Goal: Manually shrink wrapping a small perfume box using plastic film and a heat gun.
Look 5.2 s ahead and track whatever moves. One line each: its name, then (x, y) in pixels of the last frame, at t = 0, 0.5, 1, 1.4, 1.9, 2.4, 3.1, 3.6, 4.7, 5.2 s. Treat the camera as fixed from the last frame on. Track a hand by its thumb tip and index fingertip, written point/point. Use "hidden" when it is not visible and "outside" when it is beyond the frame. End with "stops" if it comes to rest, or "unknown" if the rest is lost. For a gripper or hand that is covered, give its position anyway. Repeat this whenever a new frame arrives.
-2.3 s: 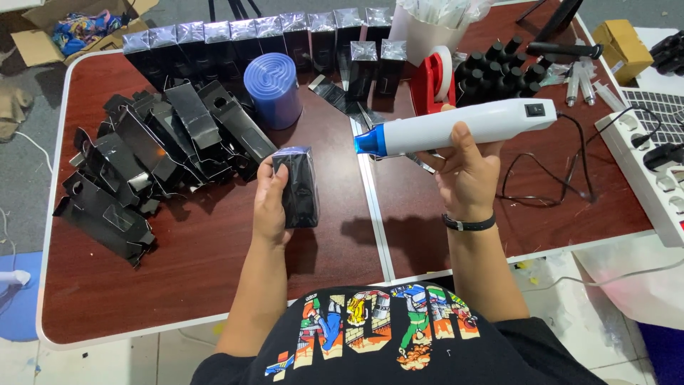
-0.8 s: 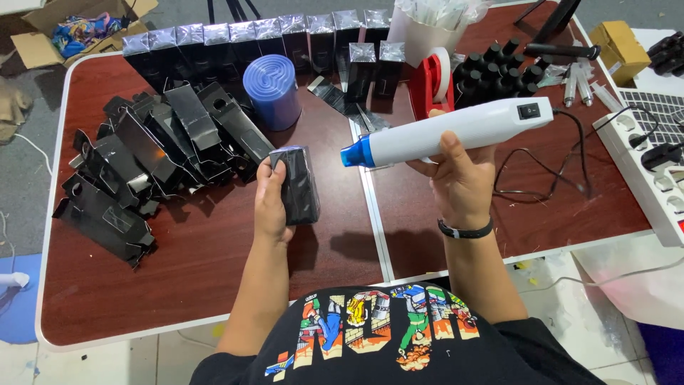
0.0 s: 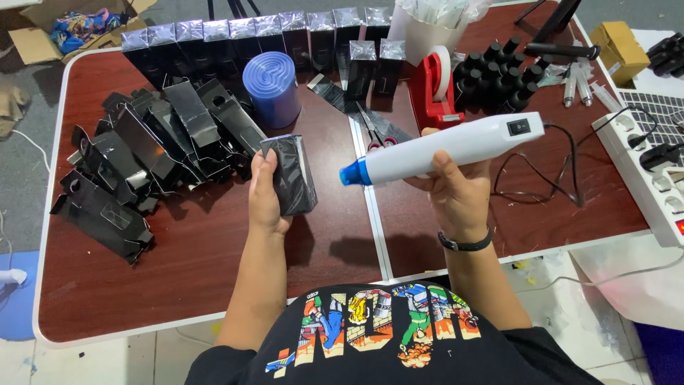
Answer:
shrink-wrapped black perfume box: (291, 175) (285, 171) (284, 172) (285, 170) (291, 174) (293, 176) (283, 173) (289, 186) (297, 187) (299, 187)
white heat gun with blue nozzle: (445, 149) (441, 158) (441, 165) (442, 166) (447, 140) (446, 123) (481, 158) (465, 155) (442, 122) (441, 119)
left hand: (271, 153)/(277, 149) (264, 149)/(270, 149) (261, 149)/(268, 153) (263, 149)/(271, 150) (270, 151)/(280, 149) (271, 153)/(281, 156) (257, 157)/(263, 141) (273, 159)/(272, 142) (286, 161)/(286, 147) (288, 161)/(288, 147)
right hand: (438, 154)/(466, 129) (436, 165)/(462, 137) (435, 173)/(459, 144) (433, 174)/(460, 145) (435, 142)/(467, 121) (434, 130)/(466, 104) (479, 158)/(503, 146) (470, 149)/(484, 143) (442, 112)/(461, 106) (438, 110)/(461, 101)

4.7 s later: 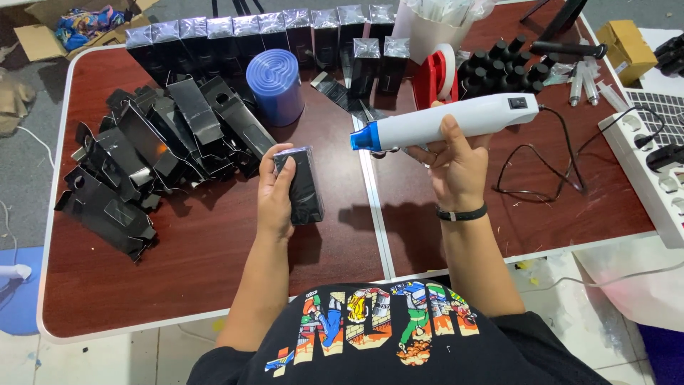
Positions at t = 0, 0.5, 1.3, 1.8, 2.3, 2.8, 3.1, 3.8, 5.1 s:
shrink-wrapped black perfume box: (300, 186) (302, 187) (295, 176) (292, 171) (291, 170) (297, 175) (301, 177) (287, 172) (300, 184)
white heat gun with blue nozzle: (447, 122) (445, 119) (443, 137) (443, 155) (447, 160) (451, 126) (449, 111) (464, 156) (457, 138)
left hand: (289, 160)/(289, 146) (291, 160)/(291, 147) (278, 149)/(278, 135) (273, 144)/(274, 132) (271, 143)/(273, 131) (279, 147)/(280, 134) (287, 149)/(288, 135) (259, 145)/(280, 141) (276, 148)/(289, 142)
right hand: (447, 113)/(466, 106) (442, 110)/(465, 101) (440, 138)/(463, 118) (441, 158)/(463, 136) (440, 165)/(466, 137) (443, 128)/(474, 107) (442, 108)/(474, 93) (463, 156)/(480, 137) (463, 132)/(481, 125)

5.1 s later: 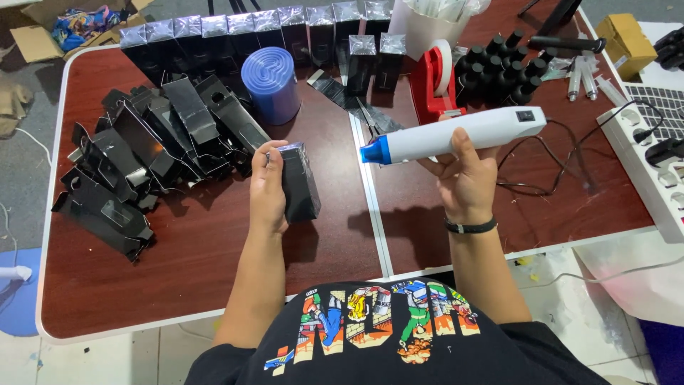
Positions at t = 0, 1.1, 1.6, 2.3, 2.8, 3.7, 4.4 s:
shrink-wrapped black perfume box: (296, 183) (299, 182) (296, 179) (292, 170) (287, 167) (293, 170) (288, 162)
white heat gun with blue nozzle: (454, 136) (442, 115) (442, 124) (444, 146) (444, 155) (443, 122) (446, 144)
left hand: (272, 147)/(285, 141) (276, 146)/(288, 143) (270, 143)/(283, 139) (262, 135)/(276, 130) (253, 133)/(269, 129) (259, 134)/(278, 129) (249, 126)/(269, 121)
right hand: (460, 129)/(479, 122) (430, 113)/(468, 99) (437, 124)/(468, 104) (435, 153)/(466, 124) (431, 165)/(463, 132) (431, 126)/(467, 100) (429, 152)/(467, 123)

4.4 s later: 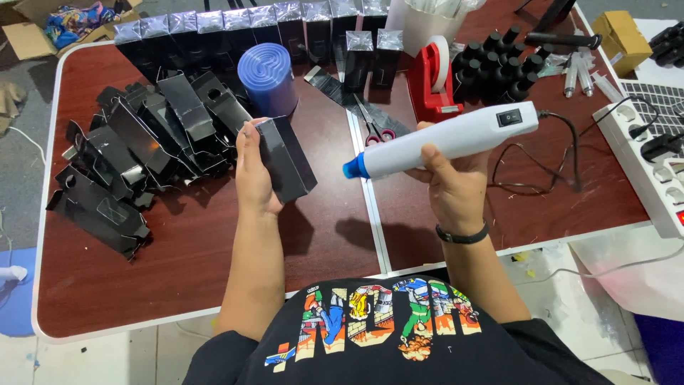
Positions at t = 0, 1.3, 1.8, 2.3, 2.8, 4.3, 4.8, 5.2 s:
shrink-wrapped black perfume box: (285, 160) (283, 151) (288, 159) (296, 166) (293, 164) (300, 168) (291, 162) (275, 162)
white heat gun with blue nozzle: (444, 141) (501, 171) (498, 168) (473, 149) (455, 152) (457, 122) (508, 162) (504, 179)
left hand: (246, 124)/(266, 119) (255, 133)/(276, 126) (252, 134)/(268, 110) (262, 133)/(278, 124) (257, 131)/(272, 123) (263, 132)/(283, 128) (262, 140)/(272, 138) (249, 131)/(287, 131)
right hand: (427, 150)/(465, 120) (489, 154)/(511, 149) (503, 155)/(515, 157) (485, 142)/(488, 138) (456, 155)/(469, 129) (438, 128)/(480, 97) (502, 146)/(533, 143) (536, 154)/(529, 158)

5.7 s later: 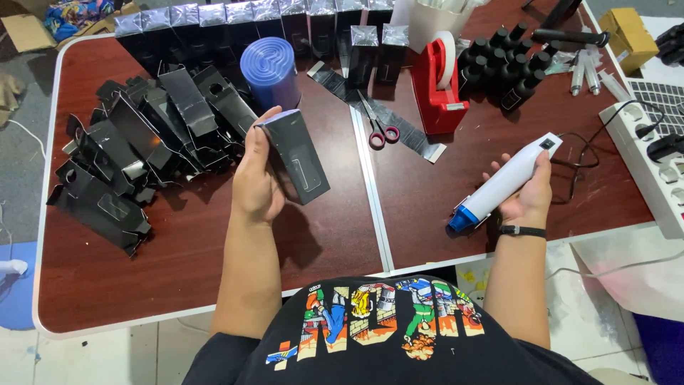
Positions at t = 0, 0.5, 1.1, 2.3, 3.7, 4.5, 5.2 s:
shrink-wrapped black perfume box: (295, 156) (297, 155) (291, 161) (290, 164) (297, 176) (310, 185) (323, 156)
white heat gun with blue nozzle: (506, 183) (497, 179) (486, 144) (455, 134) (494, 194) (529, 182) (538, 179)
left hand: (254, 130)/(275, 110) (266, 127)/(290, 118) (276, 127)/(275, 131) (273, 128)/(276, 135) (279, 144)/(289, 156) (286, 150)/(320, 152) (303, 122)/(332, 119)
right hand: (544, 151)/(523, 158) (515, 153)/(522, 156) (510, 137)/(511, 132) (473, 123)/(490, 113) (517, 157)/(512, 162) (509, 171)/(545, 151) (320, 161)/(337, 112)

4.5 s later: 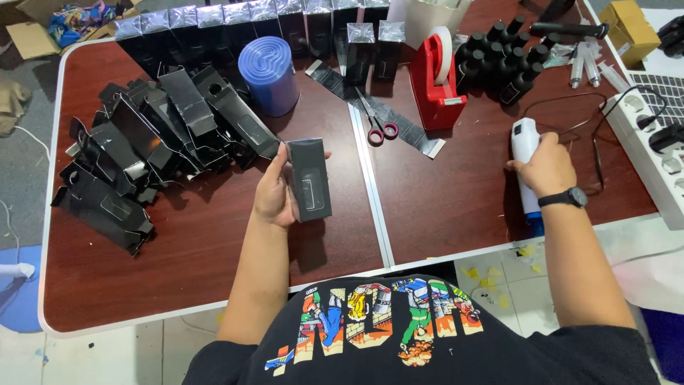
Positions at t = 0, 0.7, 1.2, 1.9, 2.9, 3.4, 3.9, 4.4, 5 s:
shrink-wrapped black perfume box: (308, 180) (320, 151) (341, 144) (327, 134) (337, 122) (331, 124) (329, 125) (326, 123) (330, 119)
left hand: (283, 145)/(317, 147) (300, 119)/(328, 115) (315, 130)/(327, 127) (306, 129)/(328, 123) (336, 144)/(328, 114) (315, 135)/(321, 115) (317, 138)/(312, 121) (322, 137)/(310, 120) (317, 135)/(311, 115)
right hand: (508, 164)/(544, 144) (318, 156)/(334, 108) (342, 144)/(355, 108) (336, 147)/(342, 113) (355, 133)/(356, 107) (341, 145)/(345, 116) (335, 147)/(345, 123) (331, 149)/(344, 122) (340, 141)/(346, 119)

